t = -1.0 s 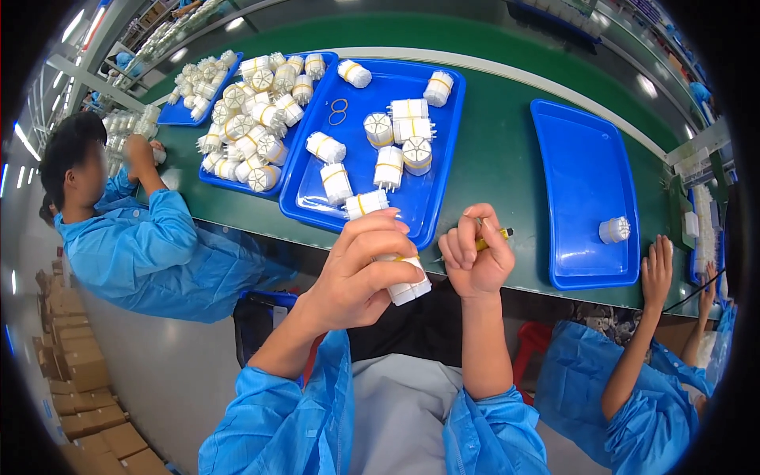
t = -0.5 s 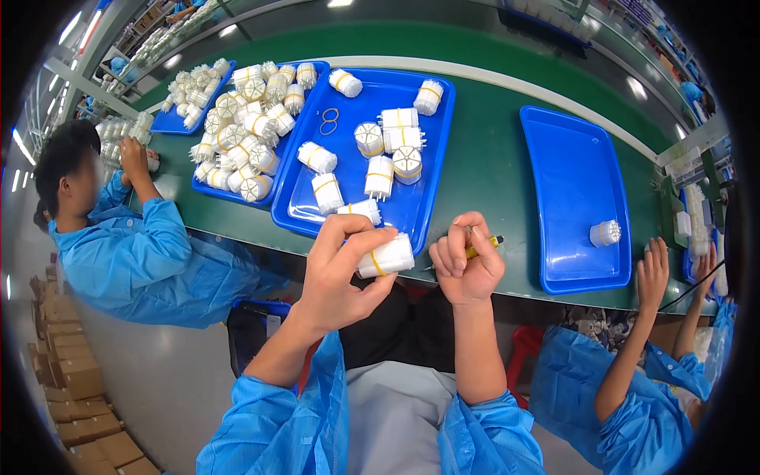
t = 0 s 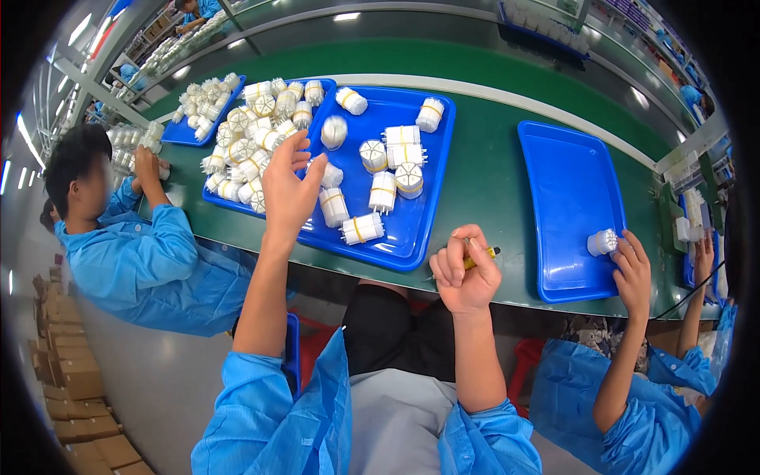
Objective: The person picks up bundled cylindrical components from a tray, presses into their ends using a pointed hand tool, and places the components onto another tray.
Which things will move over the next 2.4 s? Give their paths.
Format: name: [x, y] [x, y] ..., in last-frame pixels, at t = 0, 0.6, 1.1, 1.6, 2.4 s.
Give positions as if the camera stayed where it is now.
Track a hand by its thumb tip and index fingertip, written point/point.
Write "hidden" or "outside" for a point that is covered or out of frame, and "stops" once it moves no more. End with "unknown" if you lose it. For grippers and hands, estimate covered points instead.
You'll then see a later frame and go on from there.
white component bundle with yellow rubber band: [329, 175] [321, 163] [339, 224] [355, 258] [383, 282]
left hand: [323, 161]/[311, 138] [330, 175]/[318, 150] [345, 231]/[344, 194] [364, 283]/[353, 242] [375, 281]/[396, 273]

